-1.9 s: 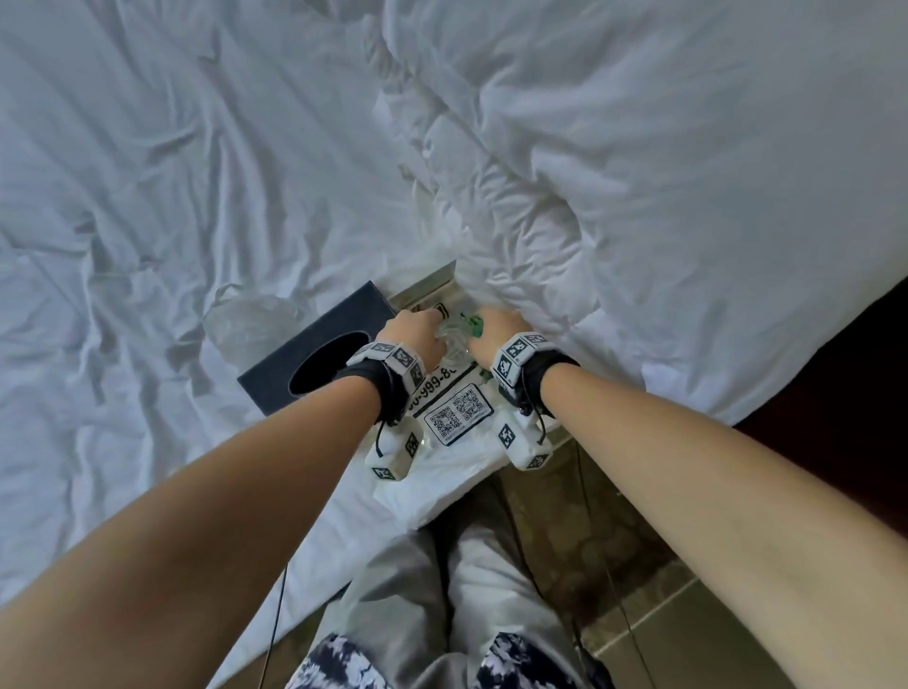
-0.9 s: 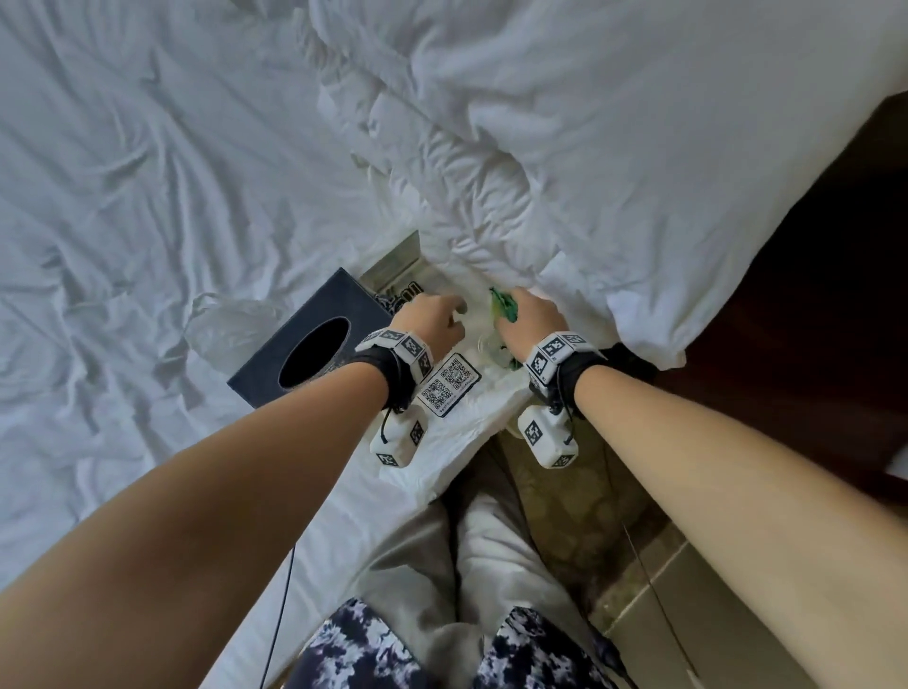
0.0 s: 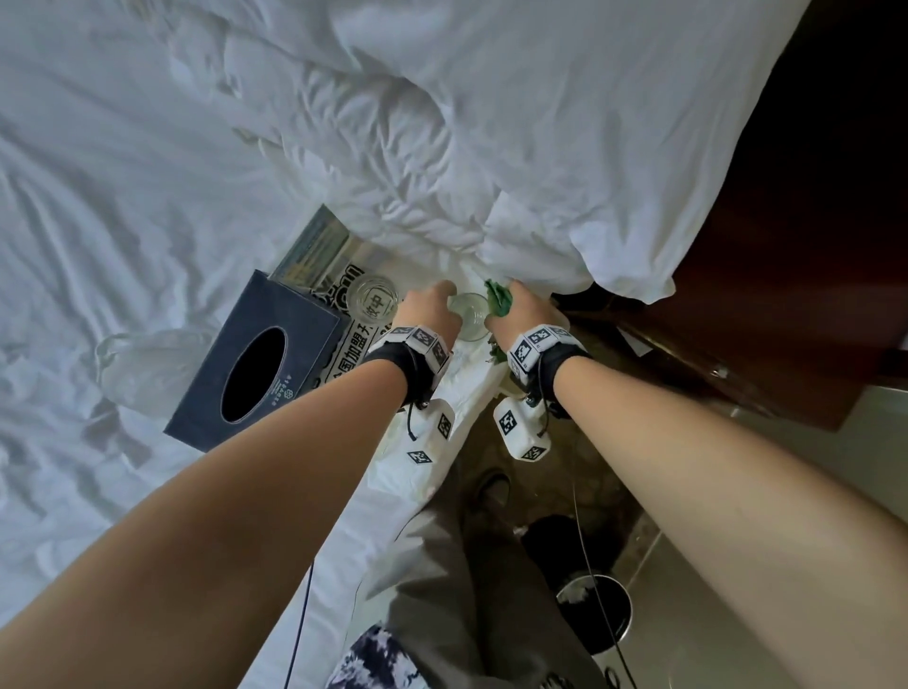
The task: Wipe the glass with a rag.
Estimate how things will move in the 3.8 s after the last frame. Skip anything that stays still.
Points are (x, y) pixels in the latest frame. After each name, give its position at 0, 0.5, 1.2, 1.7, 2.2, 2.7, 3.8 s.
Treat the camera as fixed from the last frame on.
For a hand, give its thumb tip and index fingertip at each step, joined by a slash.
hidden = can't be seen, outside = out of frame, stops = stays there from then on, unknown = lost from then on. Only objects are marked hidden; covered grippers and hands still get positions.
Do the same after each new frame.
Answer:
clear drinking glass: (470, 315) (481, 320) outside hidden hidden hidden hidden
green rag: (498, 300) (514, 303) outside hidden hidden hidden hidden
left hand: (446, 313)/(454, 289) (473, 322)/(463, 303) unknown
right hand: (495, 317)/(504, 301) (502, 321)/(524, 323) outside unknown

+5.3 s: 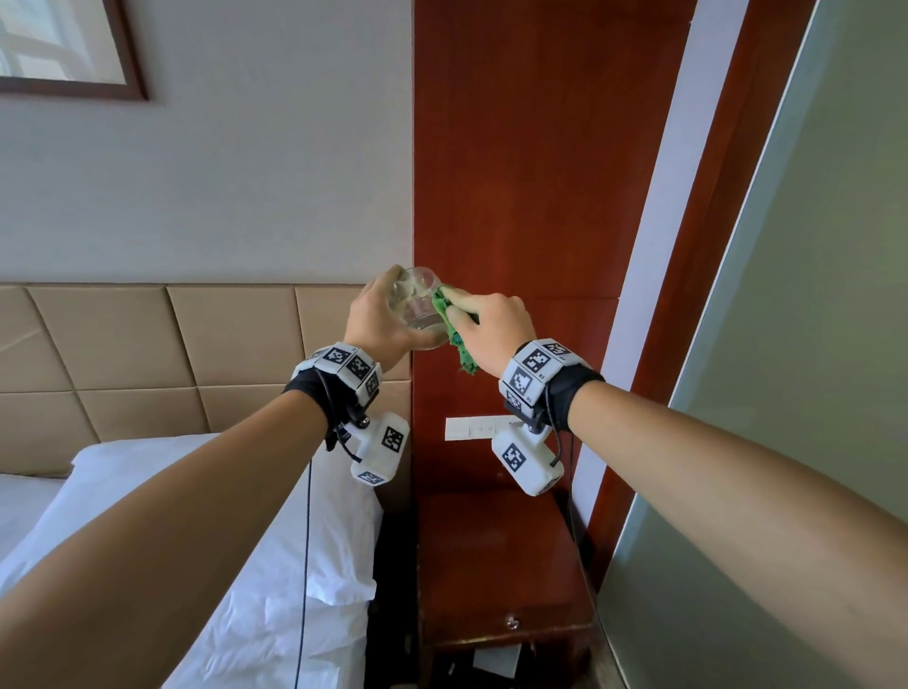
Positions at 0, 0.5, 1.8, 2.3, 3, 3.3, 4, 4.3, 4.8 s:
clear drinking glass: (416, 300) (442, 304) (532, 297) (549, 304) (544, 306) (567, 306) (560, 317) (573, 312) (552, 307)
green rag: (454, 327) (458, 295) (560, 316) (583, 322) (580, 332) (593, 323) (582, 326) (596, 331) (584, 348)
left hand: (447, 334)/(404, 272) (471, 345)/(435, 276) (560, 339)/(524, 270) (579, 350)/(537, 264) (572, 348)/(539, 278) (601, 352)/(566, 281) (587, 362)/(555, 279) (596, 360)/(553, 271) (581, 352)/(529, 273)
right hand: (454, 303)/(442, 285) (465, 310)/(452, 284) (567, 285)/(555, 261) (585, 289)/(567, 277) (585, 327)/(570, 297) (594, 302)/(581, 275) (590, 306)/(576, 274) (600, 291)/(569, 309) (595, 309)/(571, 298)

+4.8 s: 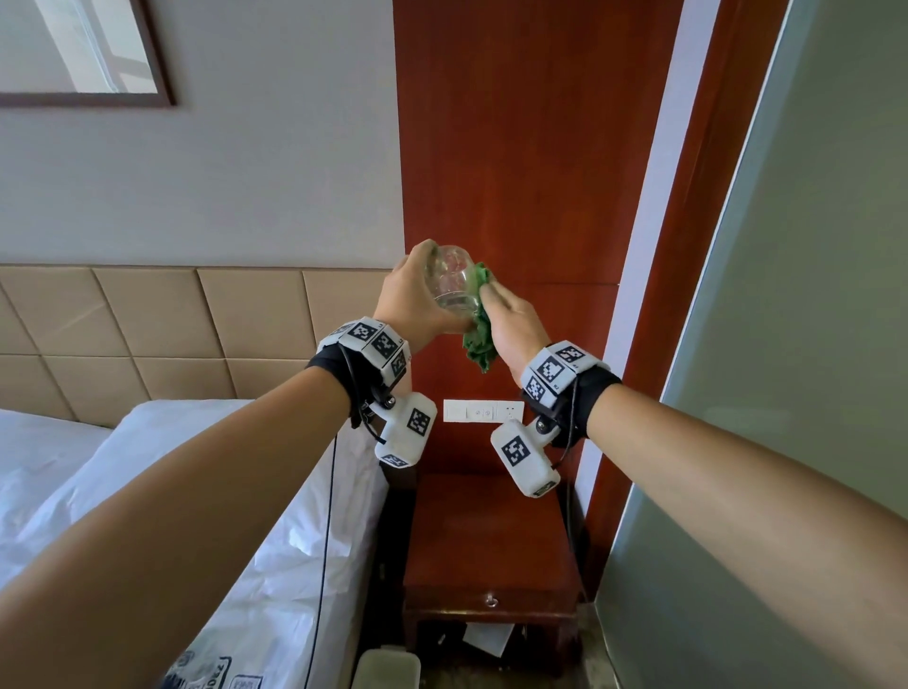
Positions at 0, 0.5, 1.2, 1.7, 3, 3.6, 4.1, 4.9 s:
clear drinking glass: (451, 280) (450, 289) (446, 303) (421, 289) (378, 295) (344, 291) (325, 287) (340, 291)
green rag: (480, 320) (475, 300) (467, 307) (439, 304) (409, 319) (361, 296) (341, 299) (378, 307)
left hand: (475, 323)/(434, 247) (469, 335)/(441, 246) (466, 347)/(439, 262) (449, 334)/(427, 269) (387, 338)/(373, 247) (360, 335)/(340, 262) (344, 330)/(324, 272) (349, 337)/(332, 257)
right hand: (481, 281)/(475, 272) (473, 256)/(462, 242) (461, 278)/(455, 256) (435, 295)/(428, 267) (398, 283)/(395, 301) (353, 271)/(356, 250) (332, 276)/(337, 249) (366, 267)/(363, 294)

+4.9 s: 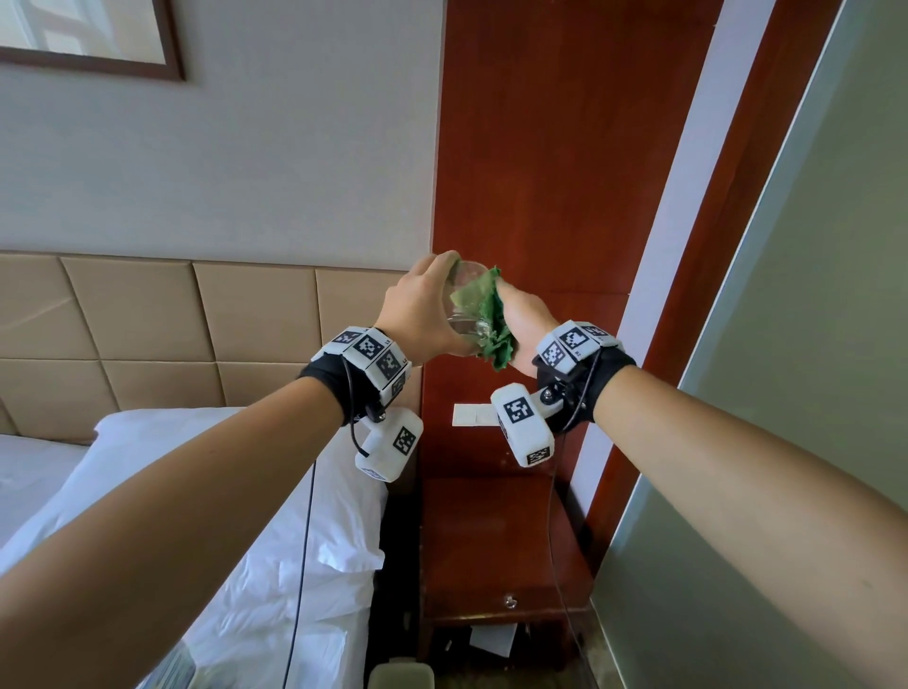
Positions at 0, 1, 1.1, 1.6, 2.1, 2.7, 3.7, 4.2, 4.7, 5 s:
clear drinking glass: (468, 298) (505, 304) (506, 307) (518, 317) (576, 325) (587, 321) (568, 312) (553, 310) (507, 302) (475, 294)
green rag: (492, 315) (528, 319) (531, 320) (546, 338) (594, 342) (611, 335) (602, 318) (578, 306) (532, 292) (495, 298)
left hand: (483, 346)/(455, 263) (525, 352)/(506, 275) (530, 355)/(496, 277) (547, 359)/(506, 300) (598, 366)/(563, 289) (609, 361)/(571, 288) (604, 345)/(555, 302) (575, 347)/(542, 278) (530, 339)/(494, 266) (500, 330)/(464, 265)
right hand: (488, 275)/(471, 301) (530, 288)/(506, 299) (531, 291)/(509, 297) (555, 328)/(548, 303) (601, 299)/(579, 293) (621, 322)/(612, 311) (610, 323)/(600, 350) (582, 289)/(563, 287) (539, 272)/(521, 267) (504, 295)/(493, 280)

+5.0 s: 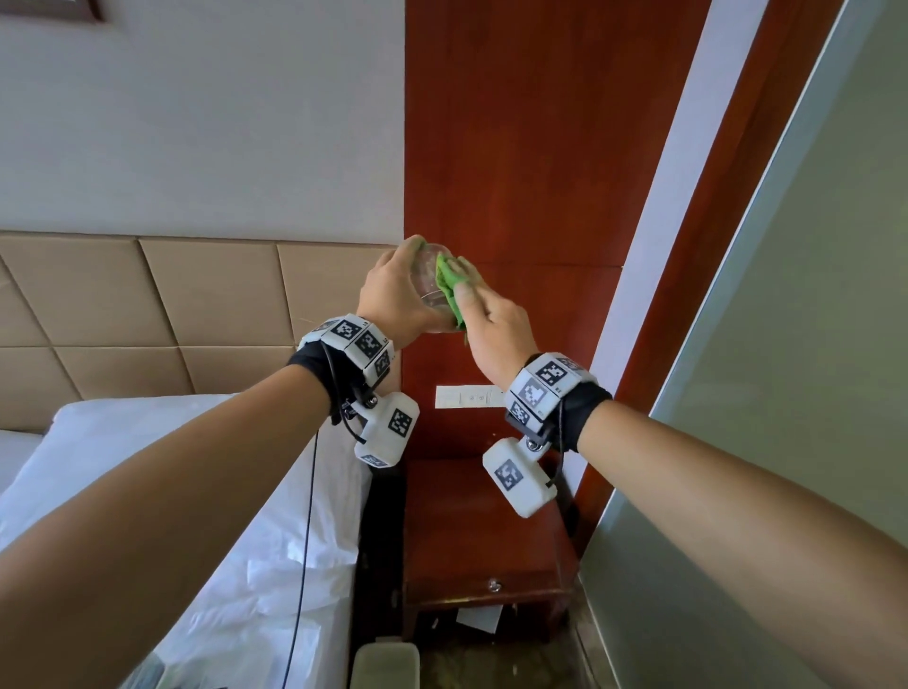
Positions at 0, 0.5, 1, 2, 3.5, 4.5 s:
clear drinking glass: (431, 278) (429, 276) (431, 278) (405, 292) (408, 289) (421, 300)
green rag: (450, 284) (454, 279) (461, 292) (423, 261) (408, 276) (438, 279)
left hand: (460, 321)/(419, 242) (458, 326)/(420, 234) (458, 329)/(415, 244) (430, 342)/(398, 256) (432, 327)/(406, 259) (444, 344)/(416, 262)
right hand: (459, 281)/(449, 262) (443, 260)/(444, 261) (469, 275)/(456, 275) (432, 263)/(424, 252) (414, 268)/(407, 244) (435, 289)/(443, 254)

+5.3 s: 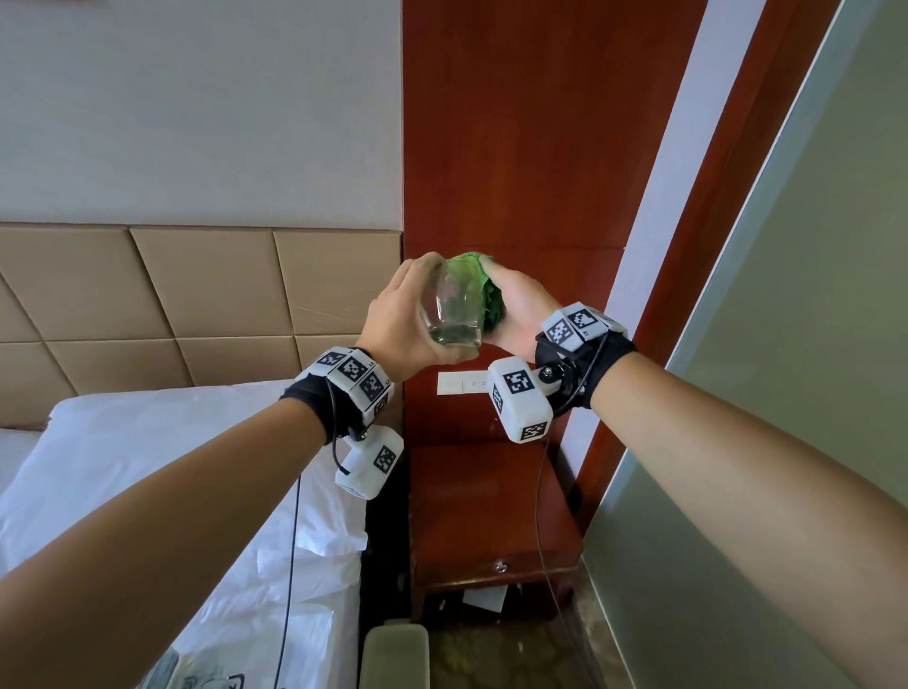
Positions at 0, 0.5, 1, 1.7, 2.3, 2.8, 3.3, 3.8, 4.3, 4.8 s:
clear drinking glass: (453, 303) (487, 302) (453, 335) (375, 382) (329, 387) (272, 390) (206, 411) (158, 486) (163, 590) (212, 660)
green rag: (485, 291) (498, 339) (483, 357) (412, 405) (374, 404) (319, 393) (259, 440) (218, 488) (214, 573) (247, 642)
left hand: (481, 354)/(446, 269) (526, 349)/(471, 270) (486, 369)/(438, 304) (387, 423)/(364, 332) (324, 432)/(318, 342) (288, 441)/(274, 370) (236, 455)/(215, 391) (162, 451)/(161, 456) (135, 595)/(143, 583) (196, 671)/(191, 664)
right hand: (478, 258)/(452, 274) (502, 267)/(469, 300) (462, 329)/(448, 326) (386, 369)/(385, 385) (333, 358)/(334, 388) (280, 334)/(300, 370) (206, 391)/(245, 408) (188, 451)/(212, 456) (169, 562)/(186, 551) (210, 641)/(217, 627)

